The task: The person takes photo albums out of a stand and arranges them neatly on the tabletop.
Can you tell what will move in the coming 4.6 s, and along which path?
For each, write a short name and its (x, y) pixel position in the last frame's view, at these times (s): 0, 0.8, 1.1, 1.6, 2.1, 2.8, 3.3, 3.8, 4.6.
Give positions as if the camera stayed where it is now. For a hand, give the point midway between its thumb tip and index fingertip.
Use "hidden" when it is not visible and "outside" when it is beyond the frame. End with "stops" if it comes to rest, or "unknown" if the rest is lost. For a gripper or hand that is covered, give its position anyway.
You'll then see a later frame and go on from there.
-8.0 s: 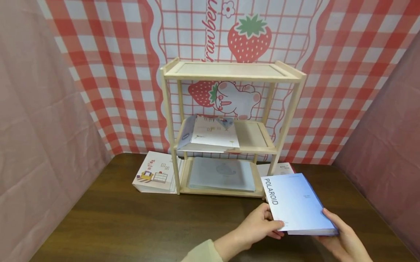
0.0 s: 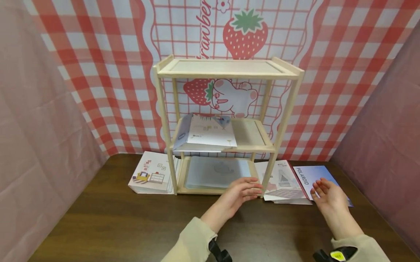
white winter-scene photo album with gray-blue spine: (206, 132) (206, 132) (206, 132) (206, 132) (206, 132) (206, 132) (207, 134) (207, 136) (208, 140)
left hand: (261, 182) (235, 170) (225, 165) (206, 157) (193, 149) (190, 149) (188, 151) (186, 154) (183, 155)
right hand: (323, 177) (299, 166) (290, 164) (270, 157) (251, 150) (240, 143) (239, 146) (240, 150) (240, 159)

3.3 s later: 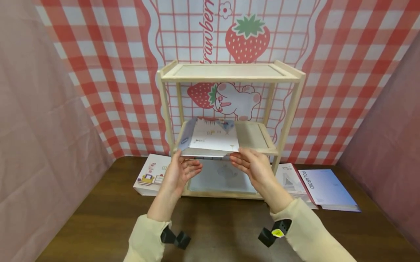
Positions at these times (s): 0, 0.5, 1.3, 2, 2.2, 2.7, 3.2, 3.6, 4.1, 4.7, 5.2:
white winter-scene photo album with gray-blue spine: (209, 136) (210, 138) (211, 142) (212, 145) (211, 145) (211, 148) (210, 154) (209, 156) (207, 162) (204, 167) (203, 172)
left hand: (191, 153) (189, 156) (186, 157) (189, 162) (189, 162) (192, 167) (192, 170) (192, 172) (191, 176) (190, 181) (190, 185)
right hand: (241, 149) (242, 152) (243, 162) (242, 166) (241, 166) (239, 170) (238, 176) (236, 179) (232, 183) (231, 187) (230, 191)

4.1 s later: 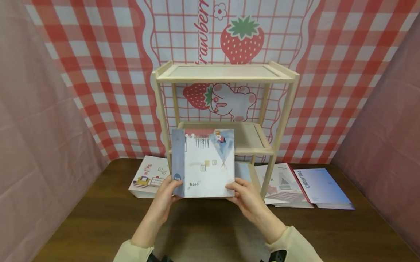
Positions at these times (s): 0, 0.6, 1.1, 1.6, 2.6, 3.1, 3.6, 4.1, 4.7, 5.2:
white winter-scene photo album with gray-blue spine: (203, 163) (200, 168) (200, 172) (195, 180) (176, 187) (171, 189) (164, 193) (158, 205) (156, 212) (156, 216)
left hand: (187, 177) (186, 182) (187, 186) (184, 194) (165, 198) (158, 199) (150, 197) (143, 195) (143, 198) (143, 201)
right hand: (229, 183) (227, 188) (227, 192) (223, 199) (206, 207) (199, 209) (191, 215) (184, 227) stops

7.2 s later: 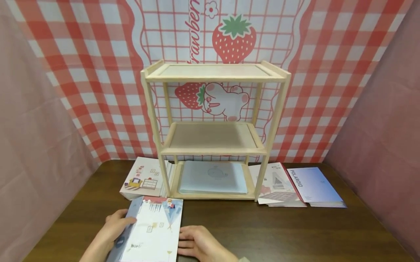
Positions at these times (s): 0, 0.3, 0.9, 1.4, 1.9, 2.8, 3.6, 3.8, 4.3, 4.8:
left hand: (138, 213) (138, 213) (140, 211) (143, 206) (166, 197) (181, 186) (187, 185) (188, 184) (190, 184) (191, 183)
right hand: (183, 232) (185, 227) (186, 224) (197, 212) (212, 198) (233, 185) (243, 185) (243, 186) stops

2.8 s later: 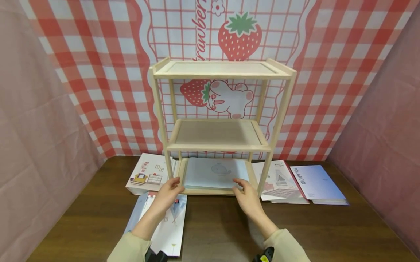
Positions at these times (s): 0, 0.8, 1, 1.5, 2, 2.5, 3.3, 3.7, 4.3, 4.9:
pale blue photo album with whale drawing: (217, 173) (217, 173) (217, 173) (216, 173) (216, 173) (216, 176) (216, 178) (216, 180) (216, 180) (218, 183)
left hand: (186, 182) (192, 181) (192, 181) (194, 180) (195, 179) (194, 182) (193, 185) (192, 186) stops
right hand: (237, 182) (247, 182) (246, 182) (245, 182) (243, 181) (244, 184) (246, 189) (248, 190) (254, 188) (256, 191)

